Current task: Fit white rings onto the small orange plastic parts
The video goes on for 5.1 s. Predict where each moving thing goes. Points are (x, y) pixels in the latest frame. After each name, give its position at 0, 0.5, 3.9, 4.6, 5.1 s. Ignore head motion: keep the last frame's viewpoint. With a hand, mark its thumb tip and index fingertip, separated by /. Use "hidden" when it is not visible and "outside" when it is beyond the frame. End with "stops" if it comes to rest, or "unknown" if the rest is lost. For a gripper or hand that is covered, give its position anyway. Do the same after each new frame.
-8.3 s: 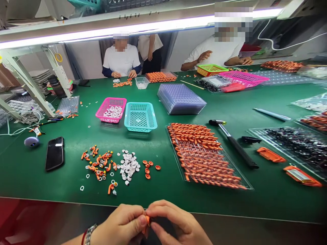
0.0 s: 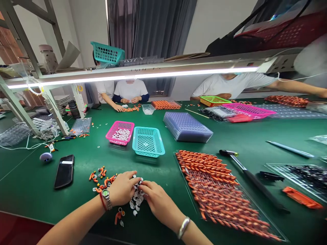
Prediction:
small orange plastic part with stem: (119, 216) (116, 220) outside outside outside
left hand: (133, 188)/(143, 180) (107, 176)/(109, 170) outside outside outside
right hand: (148, 194)/(136, 189) (115, 230)/(112, 212) (155, 244)/outside unknown

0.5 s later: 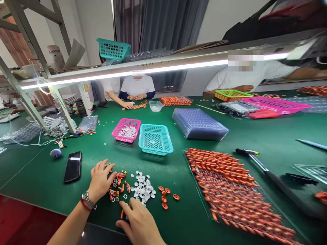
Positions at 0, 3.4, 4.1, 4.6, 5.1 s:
small orange plastic part with stem: (123, 214) (168, 241) (169, 243) (166, 244) (165, 241)
left hand: (114, 172)/(115, 166) outside outside outside outside
right hand: (121, 223)/(119, 206) (160, 239)/outside unknown

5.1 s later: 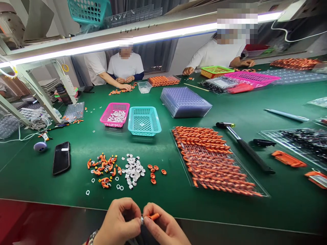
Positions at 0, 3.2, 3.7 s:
small orange plastic part with stem: (152, 217) (164, 208) (161, 210)
left hand: (138, 223)/(138, 224) (151, 209)/(151, 204) (153, 212)/(154, 207)
right hand: (145, 214)/(146, 224) (156, 203)/(156, 211) (155, 206)/(155, 215)

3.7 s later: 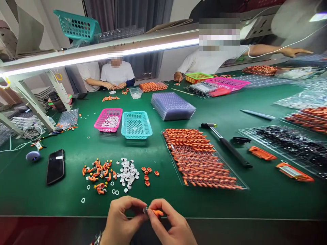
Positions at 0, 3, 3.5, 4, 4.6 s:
small orange plastic part with stem: (155, 212) (160, 218) (175, 212) (168, 212) (159, 212)
small white plastic ring: hidden hidden hidden (146, 184) (149, 208)
left hand: (147, 214)/(148, 210) (148, 218)/(147, 211) (148, 180)/(149, 184) (143, 190)/(149, 182) (144, 211)/(145, 206)

